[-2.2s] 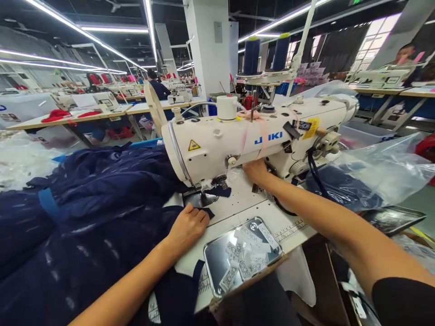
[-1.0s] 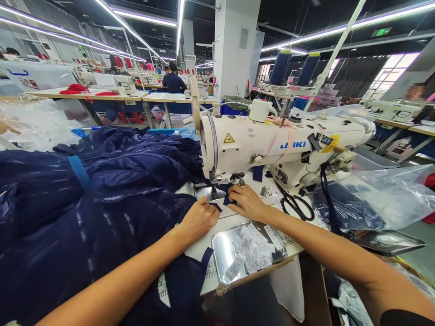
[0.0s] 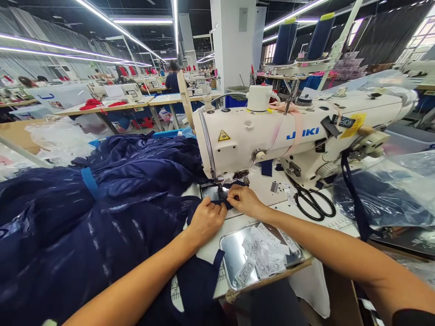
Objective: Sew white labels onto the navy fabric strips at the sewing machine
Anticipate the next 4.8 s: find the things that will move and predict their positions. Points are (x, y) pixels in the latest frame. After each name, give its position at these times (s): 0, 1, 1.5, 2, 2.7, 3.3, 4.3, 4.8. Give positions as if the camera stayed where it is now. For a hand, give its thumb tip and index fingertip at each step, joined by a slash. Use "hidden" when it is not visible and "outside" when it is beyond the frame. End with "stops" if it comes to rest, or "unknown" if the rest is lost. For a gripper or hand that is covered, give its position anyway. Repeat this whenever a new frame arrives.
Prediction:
navy fabric piece with strap: (190, 208) (217, 207) (223, 203) (224, 203) (225, 196) (214, 195) (217, 189) (212, 188)
small navy fabric strip: (228, 204) (224, 204) (224, 195) stops
left hand: (220, 209)/(223, 207) (217, 217)/(215, 220) (220, 210)/(224, 211) (221, 208)/(225, 210) (220, 202)/(226, 203) (202, 200)/(211, 197) (221, 200)/(222, 202) (212, 204)/(223, 201)
right hand: (229, 199)/(233, 205) (235, 208)/(227, 206) (235, 197)/(224, 195) (235, 196)/(223, 194) (232, 192)/(222, 191) (230, 202)/(224, 195) (230, 199)/(224, 200) (229, 202)/(224, 201)

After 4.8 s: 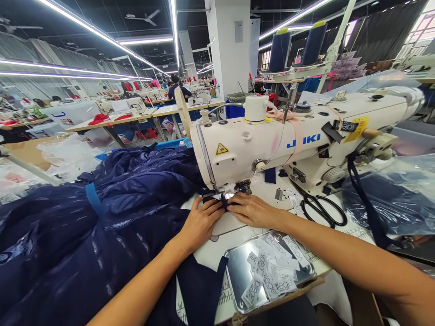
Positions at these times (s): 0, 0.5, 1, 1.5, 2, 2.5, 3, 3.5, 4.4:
navy fabric piece with strap: (215, 198) (215, 199) (214, 196) (209, 196) (207, 194) (208, 194) (210, 191) (206, 187) (206, 203)
navy fabric piece with strap: (202, 285) (202, 285) (202, 285) (202, 285) (202, 285) (202, 285) (202, 285) (202, 285) (240, 263)
small navy fabric strip: (225, 203) (225, 202) (225, 201) (228, 201) (231, 201) (229, 203) (228, 204) (232, 198) (241, 196)
left hand: (216, 216)/(227, 211) (212, 216)/(226, 210) (209, 210)/(224, 202) (213, 209)/(216, 200) (212, 205)/(219, 196) (213, 203)/(219, 196) (215, 198)/(219, 195) (212, 203)/(218, 198) (215, 246)/(226, 247)
right hand: (233, 213)/(227, 212) (232, 215)/(227, 210) (231, 222)/(226, 200) (229, 215)/(231, 200) (236, 215)/(238, 213) (233, 218)/(236, 216) (230, 218)/(233, 213) (241, 205)/(239, 201) (278, 216)/(279, 220)

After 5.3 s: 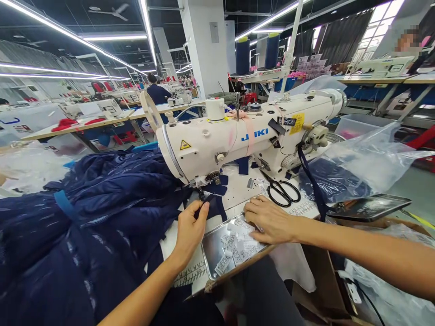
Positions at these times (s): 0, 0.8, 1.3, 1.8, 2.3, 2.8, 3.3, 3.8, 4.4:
navy fabric piece with strap: (208, 207) (191, 215) (186, 221) (188, 224) (180, 220) (203, 203) (195, 209) (197, 208) (200, 204)
small navy fabric strip: (243, 166) (243, 166) (243, 166) (243, 166) (243, 166) (233, 168) (207, 200) (207, 204) (207, 204)
white printed label: hidden (208, 224) (196, 213) (196, 215) (185, 208) hidden hidden hidden hidden
left hand: (208, 203)/(202, 218) (207, 208)/(208, 215) (202, 208)/(203, 216) (202, 208)/(203, 214) (189, 205)/(188, 210) (204, 207)/(204, 214) (197, 214)/(197, 219) (198, 212)/(199, 214) (202, 211)/(204, 213)
right hand: (250, 229)/(252, 224) (217, 214)/(207, 212) (203, 202)/(193, 199) (195, 203)/(203, 206) (227, 186)/(226, 185) (239, 169)/(232, 171) (209, 201)/(209, 198) (209, 201)/(212, 205) (209, 200)/(210, 205)

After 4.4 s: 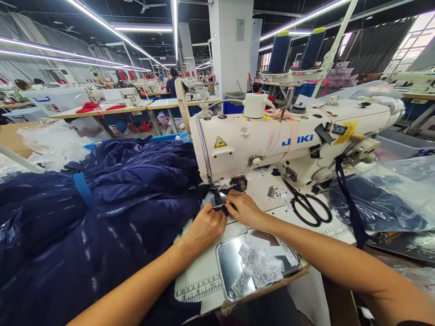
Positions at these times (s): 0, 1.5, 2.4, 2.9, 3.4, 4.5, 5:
navy fabric piece with strap: (219, 207) (220, 204) (222, 202) (216, 196) (208, 197) stops
small navy fabric strip: (225, 207) (219, 196) stops
left hand: (220, 216)/(221, 217) (221, 214)/(226, 213) (220, 210)/(224, 209) (222, 211)/(225, 207) (197, 198)/(205, 192) (209, 211)/(220, 208) (207, 210)/(219, 206)
right hand: (227, 204)/(227, 209) (234, 203)/(221, 201) (233, 199)/(221, 197) (231, 197)/(220, 196) (225, 212)/(219, 204) stops

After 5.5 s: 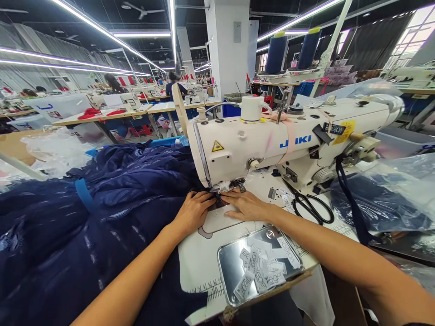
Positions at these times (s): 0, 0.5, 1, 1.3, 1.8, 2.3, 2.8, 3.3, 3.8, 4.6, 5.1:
navy fabric piece with strap: (211, 196) (203, 194) (203, 192) (203, 190) (204, 187) (190, 195) hidden hidden hidden hidden hidden
navy fabric piece with strap: hidden hidden hidden hidden (195, 288) (195, 289) (233, 233) (232, 234) (220, 231) (218, 227) (215, 231)
small navy fabric strip: (220, 198) (221, 199) (223, 199) (222, 199) (221, 200) (226, 196) (232, 194) stops
white printed label: hidden hidden hidden hidden hidden hidden hidden hidden (271, 228) (224, 222) (221, 222)
left hand: (206, 206)/(218, 201) (204, 206)/(209, 197) (206, 201)/(212, 194) (207, 200)/(212, 193) (208, 195)/(211, 191) (188, 266)/(200, 262) (223, 227)/(228, 234) (225, 229)/(230, 234) (223, 229)/(223, 229) (231, 218)/(225, 224) (230, 225)/(224, 223)
right hand: (225, 216)/(220, 199) (226, 213)/(228, 201) (227, 212)/(230, 209) (225, 216)/(227, 209) (222, 215)/(224, 205) (233, 201)/(229, 195) (246, 206)/(242, 202) (268, 240)/(270, 243) (266, 225)/(268, 232) (229, 213)/(229, 218) (225, 213)/(227, 218)

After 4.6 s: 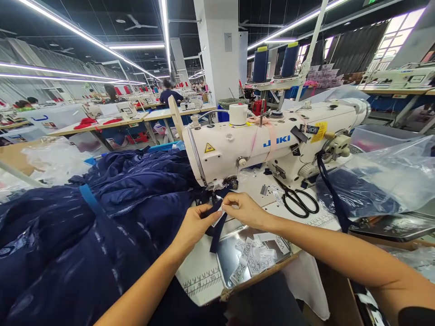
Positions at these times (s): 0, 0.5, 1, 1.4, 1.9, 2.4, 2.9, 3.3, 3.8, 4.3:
navy fabric piece with strap: (215, 222) (212, 226) (212, 226) (193, 206) (215, 214) (211, 215) (213, 215) (213, 209) (213, 206) (213, 215)
small navy fabric strip: hidden hidden hidden hidden (251, 170) (224, 210) (220, 210) stops
left hand: (225, 211)/(220, 218) (223, 217)/(219, 217) (222, 215)/(219, 216) (204, 204)/(205, 204) (216, 216)/(215, 218) (210, 220)/(209, 224) (210, 218)/(209, 225) (211, 216)/(212, 219) (214, 215)/(215, 216) (210, 225)/(208, 225)
right hand: (224, 208)/(224, 212) (219, 208)/(221, 212) (217, 209)/(219, 212) (250, 173)/(247, 173) (252, 178)/(249, 178) (224, 215)/(218, 210) (221, 211)/(225, 215) (220, 206)/(221, 210) (220, 206)/(222, 212) (226, 217)/(220, 216)

